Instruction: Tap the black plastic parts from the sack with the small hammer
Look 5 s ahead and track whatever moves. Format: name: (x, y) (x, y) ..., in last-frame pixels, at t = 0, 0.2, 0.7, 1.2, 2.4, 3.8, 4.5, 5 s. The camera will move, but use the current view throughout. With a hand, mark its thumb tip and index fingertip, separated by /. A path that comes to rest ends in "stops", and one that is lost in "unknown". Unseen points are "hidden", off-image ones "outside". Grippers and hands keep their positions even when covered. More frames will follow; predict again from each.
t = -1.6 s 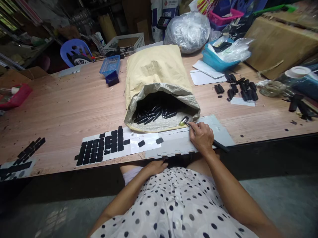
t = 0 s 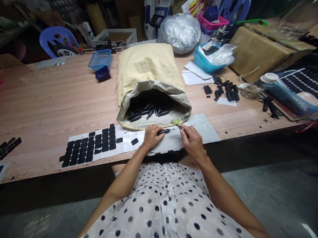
small hammer with black handle: (189, 137) (185, 140) (182, 144) (194, 131) (193, 130) (193, 132) (190, 132) (186, 143)
black plastic part: (163, 132) (164, 131) (163, 132) (164, 129) (161, 158) hidden hidden hidden
black plastic part: hidden hidden hidden hidden hidden (156, 134) (160, 132) (163, 132)
left hand: (163, 133)/(164, 131) (163, 134)/(165, 131) (164, 133)/(165, 131) (160, 128)/(162, 133) (164, 160)/(165, 159) (157, 134)/(158, 131) (161, 134)/(162, 130) (164, 134)/(165, 132)
right hand: (182, 130)/(177, 124) (178, 135)/(173, 129) (174, 137)/(167, 132) (184, 123)/(180, 119) (181, 124)/(179, 119) (180, 125)/(178, 120) (182, 125)/(178, 119) (178, 137)/(172, 130)

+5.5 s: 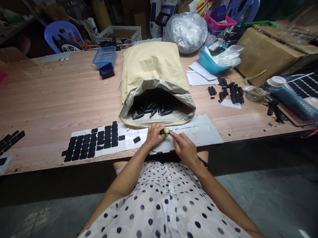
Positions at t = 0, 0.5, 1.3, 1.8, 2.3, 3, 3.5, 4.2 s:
small hammer with black handle: (184, 146) (194, 132) (194, 132) (195, 132) (195, 132) (189, 138) (186, 145) (194, 130)
black plastic part: hidden hidden hidden hidden (138, 115) (165, 132) (165, 133) (163, 128)
right hand: (175, 138)/(169, 131) (184, 124)/(180, 120) (183, 124)/(180, 120) (182, 125)/(180, 120) (182, 124)/(180, 120) (182, 132)/(177, 124) (179, 138)/(173, 130) (183, 122)/(180, 119)

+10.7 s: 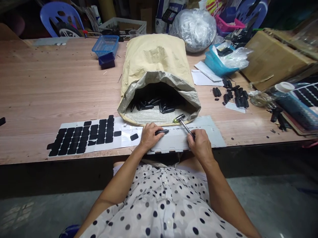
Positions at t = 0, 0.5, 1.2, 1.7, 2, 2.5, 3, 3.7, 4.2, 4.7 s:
small hammer with black handle: (194, 137) (188, 146) (190, 138) (193, 133) (194, 133) (194, 133) (193, 132) (193, 131) stops
black plastic part: (162, 132) (163, 132) (163, 131) (162, 132) (164, 131) (164, 136) (168, 146) (163, 159) stops
left hand: (162, 132)/(163, 130) (163, 133)/(165, 130) (163, 134)/(164, 131) (162, 133)/(164, 131) (161, 130)/(163, 133) (162, 135)/(163, 137) (165, 141)/(164, 153) (163, 157)/(163, 164) (163, 155)/(162, 165) (164, 156)/(160, 164)
right hand: (189, 134)/(189, 133) (183, 146)/(176, 136) (186, 138)/(181, 129) (190, 132)/(185, 124) (191, 131)/(186, 125) (190, 131)/(187, 124) (188, 130)/(185, 123) (187, 129)/(185, 122) (185, 128)/(183, 121) (183, 129)/(182, 121)

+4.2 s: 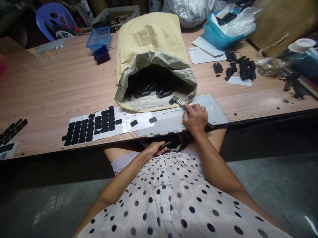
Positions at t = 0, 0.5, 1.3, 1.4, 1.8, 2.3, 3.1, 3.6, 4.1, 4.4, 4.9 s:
small hammer with black handle: (192, 114) (191, 114) (192, 115) (192, 115) (192, 116) (192, 117) (187, 126) (185, 128) (191, 116) stops
black plastic part: hidden hidden hidden hidden hidden (152, 106) (161, 119) (161, 119) (154, 113) (150, 112) (159, 126)
left hand: (166, 141)/(165, 149) (167, 142)/(164, 149) (166, 134)/(166, 144) (168, 138)/(166, 147) (152, 107)/(153, 107) (152, 108)/(152, 107) (161, 121)/(162, 118) (163, 121)/(163, 118) (152, 109)/(158, 115) (149, 109)/(154, 117) (159, 126)/(159, 132)
right hand: (185, 112)/(183, 105) (184, 113)/(182, 105) (185, 113)/(183, 107) (185, 114)/(183, 107) (186, 115)/(183, 108) (186, 114)/(183, 108) (182, 123)/(177, 116) (179, 126)/(172, 118) (183, 111)/(180, 108) stops

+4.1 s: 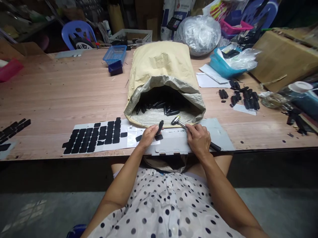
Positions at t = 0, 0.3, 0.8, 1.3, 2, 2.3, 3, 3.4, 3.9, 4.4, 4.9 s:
small hammer with black handle: (196, 135) (195, 134) (195, 133) (195, 134) (194, 134) (195, 134) (197, 134) (196, 137) (192, 147) (191, 144) (194, 132)
black plastic part: (160, 128) (156, 127) (165, 143) hidden hidden hidden hidden hidden hidden hidden hidden
black plastic part: hidden hidden hidden hidden hidden (152, 121) (166, 134) (165, 133) stops
left hand: (159, 124)/(163, 130) (155, 123)/(159, 132) (166, 143)/(163, 149) (166, 163)/(164, 158) (139, 110)/(138, 110) (151, 122)/(153, 118) (166, 136)/(166, 132) (165, 135)/(167, 131) (166, 135)/(168, 131) (166, 135)/(168, 133) (163, 129)/(164, 135)
right hand: (188, 129)/(185, 125) (188, 130)/(185, 125) (188, 129)/(184, 124) (188, 130)/(184, 124) (187, 129)/(184, 124) (187, 129)/(183, 124) (187, 129)/(185, 124) (191, 132)/(187, 126) (186, 142)/(180, 136) (183, 139)/(177, 134) (186, 127)/(183, 123)

